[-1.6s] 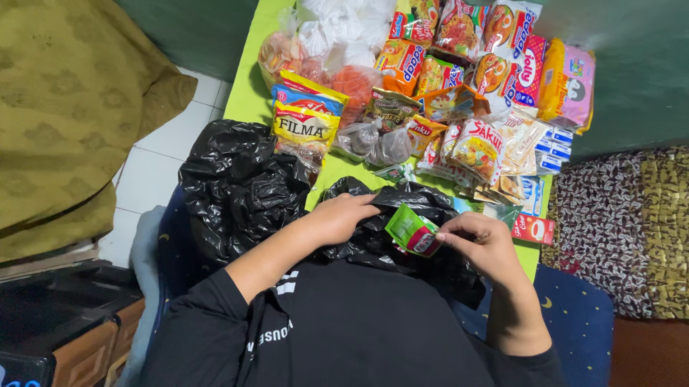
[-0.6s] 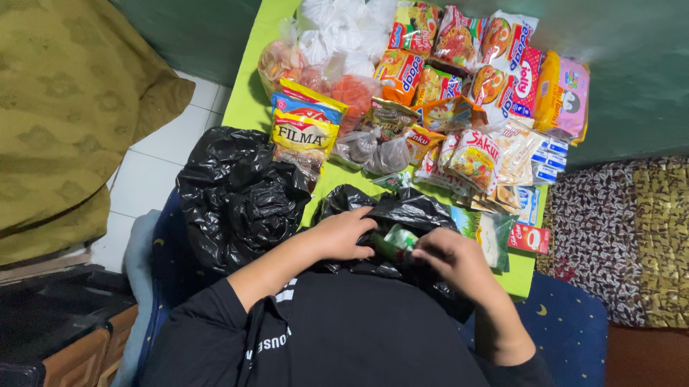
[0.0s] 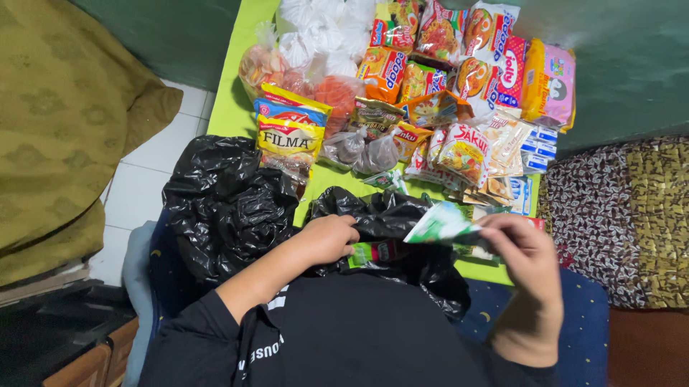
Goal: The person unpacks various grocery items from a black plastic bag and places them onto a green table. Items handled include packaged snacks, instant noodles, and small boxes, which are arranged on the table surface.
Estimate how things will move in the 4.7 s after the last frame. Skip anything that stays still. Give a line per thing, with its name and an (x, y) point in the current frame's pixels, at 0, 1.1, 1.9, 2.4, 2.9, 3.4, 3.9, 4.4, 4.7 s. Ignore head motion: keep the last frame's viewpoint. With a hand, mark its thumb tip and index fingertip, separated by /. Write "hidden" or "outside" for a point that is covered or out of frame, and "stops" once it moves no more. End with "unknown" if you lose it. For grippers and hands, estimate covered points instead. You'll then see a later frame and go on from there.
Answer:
black plastic bag: (385, 234) (388, 237) (392, 243) (380, 229) (387, 236) (376, 233) (378, 238) (397, 251) (393, 243)
green and white sachet: (439, 225) (410, 185) stops
green and red seasoning sachet: (372, 254) (372, 254) (428, 205) (403, 146) (404, 153) (404, 153) (404, 153) (404, 153) hidden
green and red seasoning sachet: hidden hidden hidden hidden hidden hidden hidden (436, 228) (429, 154)
left hand: (351, 255)/(354, 244) (351, 249)/(356, 237) (364, 244)/(367, 232) (357, 249)/(364, 234) (356, 248)/(368, 223) (352, 244)/(368, 209) (357, 234)/(364, 210) (386, 244)/(403, 201) (370, 242)/(393, 220)
right hand: (482, 232)/(480, 229) (442, 184)/(445, 181) (455, 210)/(457, 197) (416, 148)/(412, 139) (421, 155)/(428, 143) (385, 240)/(387, 237) (389, 247)/(385, 236) (466, 231)/(467, 219) (448, 160)/(452, 148)

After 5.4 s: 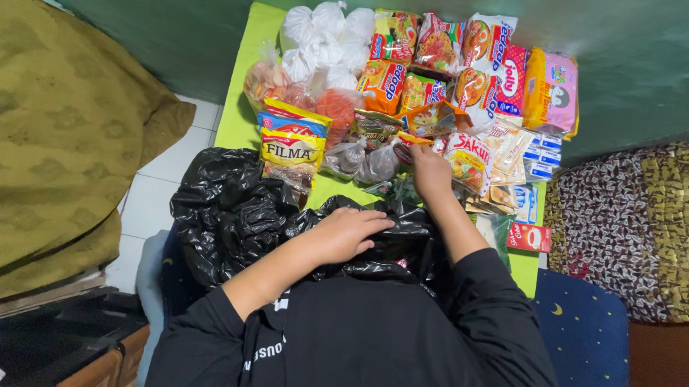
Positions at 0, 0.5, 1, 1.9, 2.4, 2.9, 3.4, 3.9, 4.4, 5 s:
black plastic bag: (390, 242) (394, 247) (377, 243) (385, 238) (394, 247) (385, 244) (387, 244) (382, 250) (380, 242) (394, 267)
green and red seasoning sachet: hidden hidden hidden (397, 264) (417, 161) (406, 152) (400, 151) (408, 160) stops
left hand: (371, 246)/(391, 223) (360, 250)/(397, 221) (356, 223)/(391, 200) (360, 243)/(387, 221) (365, 247)/(390, 222) (357, 247)/(393, 228) (358, 252)/(393, 237) (359, 244)/(377, 214) (361, 239)/(378, 214) (389, 249)/(387, 239)
right hand: (418, 161)/(415, 154) (422, 193)/(422, 185) (386, 231)/(386, 227) (423, 259)/(417, 244) (429, 155)/(433, 154) (418, 151)/(413, 145) (408, 150)/(405, 145) (403, 241)/(396, 234) (391, 248)/(390, 245) (420, 245)/(420, 236)

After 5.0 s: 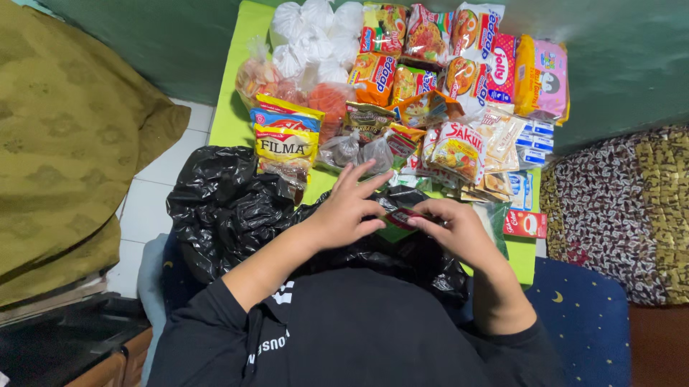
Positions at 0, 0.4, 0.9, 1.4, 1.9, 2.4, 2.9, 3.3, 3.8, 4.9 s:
black plastic bag: (388, 245) (390, 231) (382, 227) (380, 227) (378, 218) (377, 222) (380, 219) (388, 228) (380, 224) (369, 230)
green and red seasoning sachet: (398, 221) (419, 145) (397, 141) (392, 141) (398, 142) (398, 142) (398, 142) hidden hidden hidden
green and red seasoning sachet: hidden hidden hidden hidden hidden hidden (393, 248) (417, 151) (391, 139) (393, 142)
left hand: (382, 229)/(379, 219) (369, 224)/(378, 199) (362, 227)/(372, 204) (362, 228)/(370, 212) (359, 214)/(378, 194) (353, 213)/(374, 198) (354, 216)/(379, 196) (354, 225)/(379, 200) (349, 224)/(372, 200) (350, 225)/(370, 201)
right hand: (412, 222)/(411, 213) (434, 144)/(436, 136) (410, 143)/(412, 138) (402, 142)/(403, 139) (385, 234)/(383, 232) (381, 231)/(379, 225) (411, 247)/(410, 234) (433, 146)/(434, 138) (396, 137)/(400, 133) (378, 164)/(377, 157)

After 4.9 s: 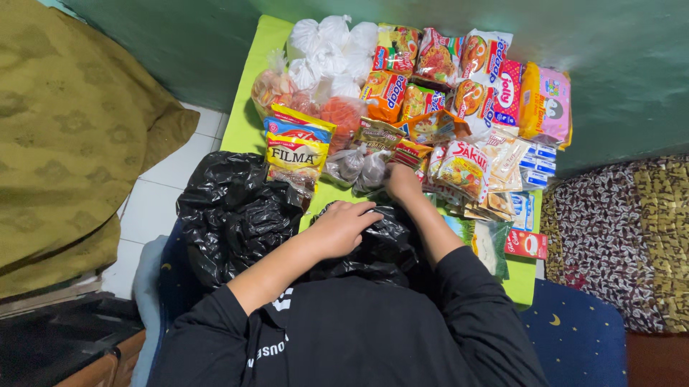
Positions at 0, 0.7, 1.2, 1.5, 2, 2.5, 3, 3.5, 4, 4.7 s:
black plastic bag: (377, 245) (381, 251) (381, 240) (385, 241) (393, 244) (386, 240) (384, 242) (385, 242) (388, 250) (389, 237)
green and red seasoning sachet: hidden hidden hidden hidden (432, 190) (398, 161) (393, 160) (408, 166) stops
left hand: (357, 238)/(379, 216) (364, 226)/(384, 205) (367, 227)/(390, 208) (365, 227)/(387, 205) (364, 227)/(383, 201) (364, 232)/(382, 202) (362, 233)/(382, 204) (366, 222)/(393, 198) (375, 244)/(406, 239) (355, 255)/(373, 225)
right hand: (386, 180)/(386, 172) (404, 251)/(393, 241) (380, 244)/(380, 237) (393, 256)/(394, 255) (453, 183)/(456, 173) (400, 163)/(402, 157) (396, 161)/(397, 157) (401, 262)/(391, 255) (376, 234)/(368, 221) (388, 255)/(383, 247)

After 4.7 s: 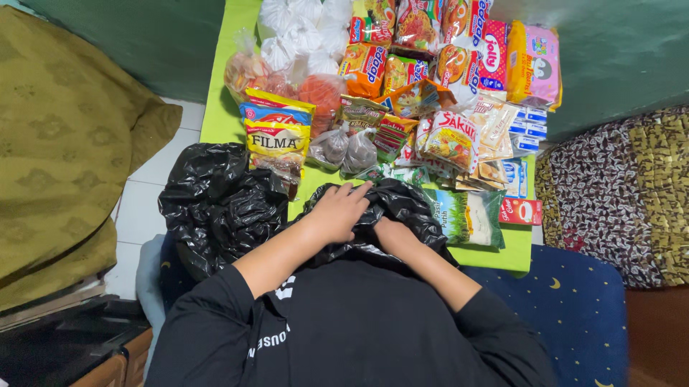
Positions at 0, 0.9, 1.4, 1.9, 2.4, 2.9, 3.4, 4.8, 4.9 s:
black plastic bag: (379, 215) (375, 227) (369, 226) (369, 226) (368, 226) (371, 226) (370, 223) stops
left hand: (346, 236)/(362, 205) (338, 236)/(356, 224) (339, 226)/(364, 202) (335, 222)/(360, 219) (334, 224)/(352, 227) (341, 211)/(365, 193) (349, 217)/(356, 214) (348, 230)/(359, 213) (347, 229)/(360, 208)
right hand: (381, 234)/(376, 227) (396, 143)/(404, 139) (384, 146)/(383, 143) (395, 150)/(392, 144) (398, 150)/(393, 144) (384, 181)/(379, 172) (388, 247)/(389, 225) (381, 228)/(381, 221) (398, 219)/(400, 209)

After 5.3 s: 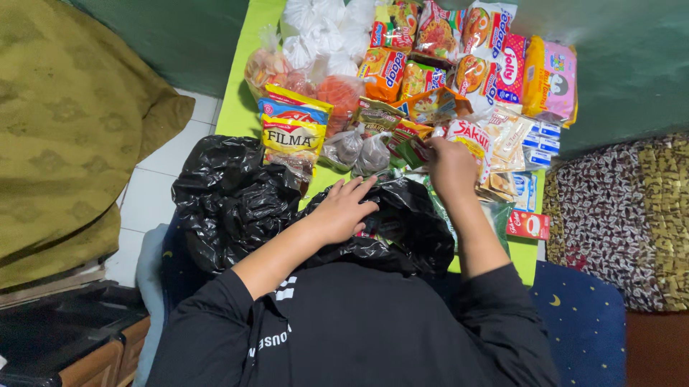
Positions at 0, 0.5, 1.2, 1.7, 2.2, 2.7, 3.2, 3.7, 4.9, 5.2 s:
green and red seasoning sachet: (416, 152) (397, 145) (401, 146) (401, 146) (401, 146) (401, 146) (401, 146) hidden hidden hidden
green and red seasoning sachet: hidden hidden (367, 230) (375, 229) (386, 229) (376, 227) (380, 217) (403, 145) stops
left hand: (361, 229)/(374, 210) (358, 227)/(372, 206) (356, 226)/(373, 195) (355, 228)/(373, 197) (375, 225)/(375, 217) (367, 219)/(373, 206) (361, 218)/(373, 202) (359, 222)/(371, 208) (360, 216)/(375, 191) (361, 217)/(379, 192)
right hand: (430, 151)/(429, 145) (406, 150)/(405, 147) (377, 236)/(372, 228) (377, 231)/(374, 225) (391, 221)/(396, 214) (387, 235)/(383, 224) (393, 235)/(388, 224) (412, 150)/(417, 143) (389, 229)/(383, 222) (388, 231)/(384, 227)

